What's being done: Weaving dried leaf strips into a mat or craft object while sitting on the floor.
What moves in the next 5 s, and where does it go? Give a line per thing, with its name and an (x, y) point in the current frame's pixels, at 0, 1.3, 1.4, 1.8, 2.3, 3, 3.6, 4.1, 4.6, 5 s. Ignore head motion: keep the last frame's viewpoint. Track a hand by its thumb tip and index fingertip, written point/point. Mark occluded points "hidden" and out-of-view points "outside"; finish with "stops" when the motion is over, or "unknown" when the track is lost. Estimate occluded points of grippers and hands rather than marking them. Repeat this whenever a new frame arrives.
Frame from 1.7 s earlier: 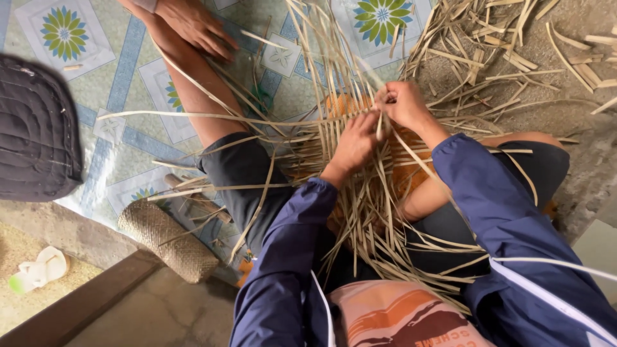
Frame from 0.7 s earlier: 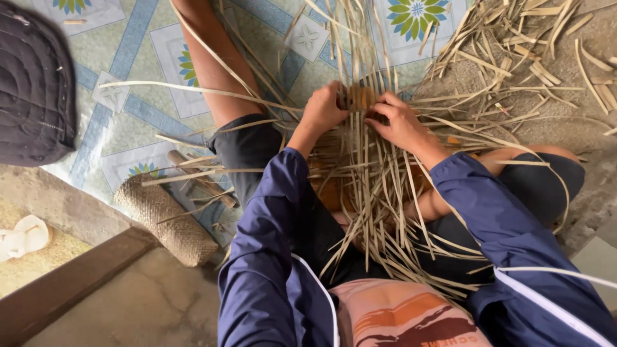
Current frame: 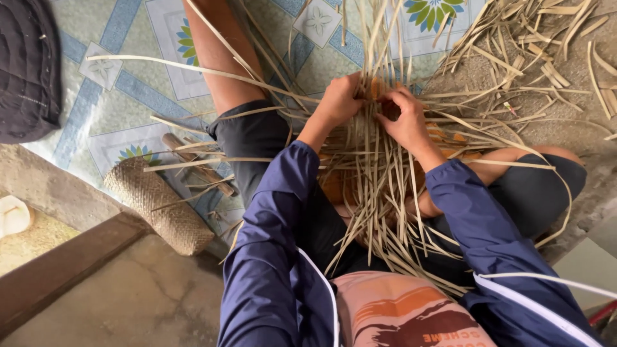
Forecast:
left hand: (367, 104)/(359, 96) (371, 106)/(362, 85) (372, 108)/(359, 92) (369, 102)/(361, 101) (370, 99)/(367, 79) (370, 96)/(367, 83) (372, 103)/(369, 85) (370, 108)/(365, 80) (365, 104)/(363, 95) (365, 103)/(363, 96)
right hand: (377, 111)/(379, 99) (371, 119)/(373, 107) (378, 109)/(374, 106) (377, 100)/(377, 94) (377, 105)/(371, 101) (379, 97)/(371, 93) (424, 32)/(433, 39) (367, 114)/(371, 103) (371, 110)/(369, 102) (374, 99)/(372, 96)

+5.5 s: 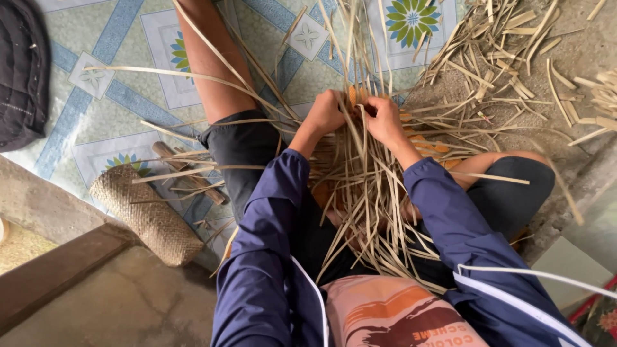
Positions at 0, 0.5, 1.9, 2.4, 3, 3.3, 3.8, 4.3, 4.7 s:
left hand: (355, 114)/(342, 113) (346, 126)/(346, 105) (350, 120)/(346, 104) (342, 118)/(339, 106) (337, 121)/(341, 117) (340, 119)/(342, 117) (339, 120)/(342, 101) (331, 119)/(341, 99) (340, 124)/(344, 96)
right hand: (357, 108)/(358, 109) (351, 128)/(348, 117) (346, 127)/(347, 117) (346, 130)/(344, 117) (351, 108)/(348, 106) (348, 102)/(348, 104) (343, 130)/(341, 116) (342, 130)/(340, 124) (344, 111)/(345, 110)

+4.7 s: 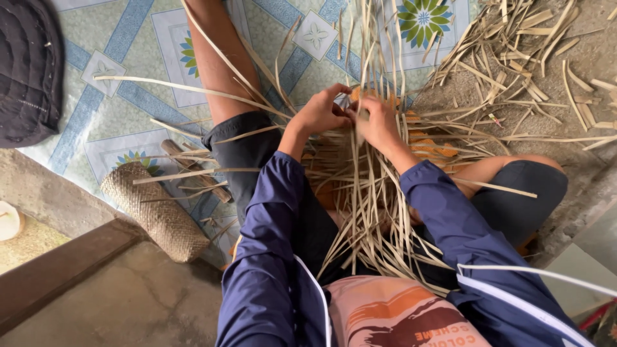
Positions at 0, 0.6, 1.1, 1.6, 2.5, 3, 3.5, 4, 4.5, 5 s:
partly woven leaf-strip mat: (359, 152) (372, 149) (369, 155) (360, 146) (371, 145) (371, 146) (372, 144) (368, 145) stops
left hand: (347, 122)/(352, 94) (373, 112)/(367, 110) (378, 115)/(386, 112) (385, 128)/(385, 121) (388, 128)/(398, 121) (392, 132)/(393, 127) (373, 131)/(387, 122) (370, 130)/(386, 123) stops
right hand: (352, 109)/(353, 109) (340, 155)/(341, 147) (373, 150)/(374, 135) (376, 182)/(372, 162) (415, 129)/(413, 116) (407, 126)/(410, 115) (410, 141)/(415, 127) (401, 157)/(412, 124) (406, 162)/(414, 121) (402, 162)/(412, 117)

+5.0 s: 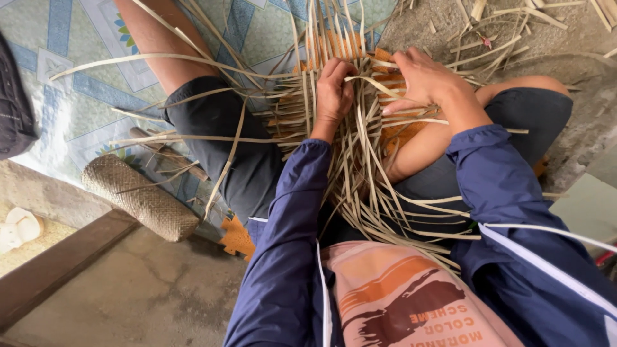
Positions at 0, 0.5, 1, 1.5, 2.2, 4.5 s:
partly woven leaf-strip mat: (345, 101) (340, 106) (331, 103) (333, 103) (332, 106) (430, 123)
left hand: (343, 84)/(355, 74) (350, 87)/(357, 78) (351, 87)/(356, 77) (355, 89)/(359, 79) (354, 91)/(358, 77) (345, 164)/(337, 134)
right hand: (392, 114)/(397, 59) (377, 62)/(358, 56) (364, 56)/(343, 53) (347, 55)/(328, 52) (343, 62)/(321, 60) (592, 137)/(595, 126)

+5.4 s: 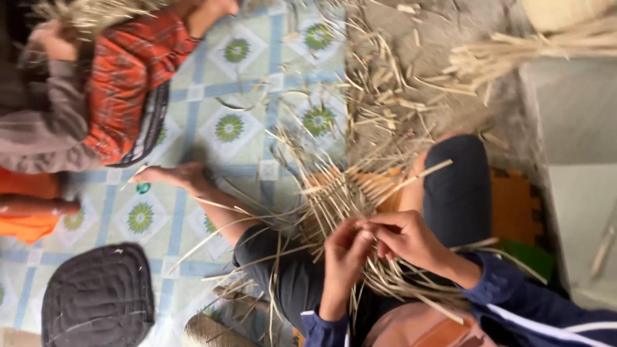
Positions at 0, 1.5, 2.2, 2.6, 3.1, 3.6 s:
long dried leaf strip: (371, 229) (337, 197) (317, 228) (325, 218) (343, 183) (377, 149)
left hand: (363, 230)/(368, 223) (246, 276)/(260, 282) (318, 236)/(326, 239) (325, 233)/(338, 228) (330, 247)/(344, 249) (306, 259)/(317, 264)
right hand: (372, 232)/(361, 225) (475, 82)/(474, 79) (312, 231)/(311, 229) (320, 211)/(317, 209) (366, 100)/(368, 78) (467, 21)/(468, 18)

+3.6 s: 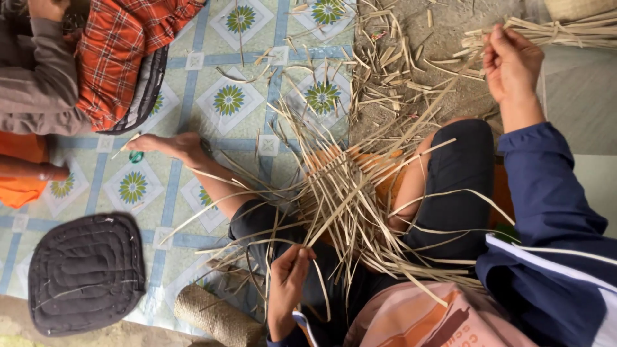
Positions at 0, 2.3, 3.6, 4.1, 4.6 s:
long dried leaf strip: (390, 149) hidden (351, 216) (342, 210) (352, 213)
left hand: (306, 251)/(317, 258) (329, 214)/(326, 198) (346, 212)/(347, 210) (328, 207)/(331, 208) (348, 215)/(341, 207)
right hand: (495, 31)/(496, 29) (432, 141)/(426, 133) (361, 219)/(360, 215) (352, 216)/(350, 207) (357, 214)/(357, 211)

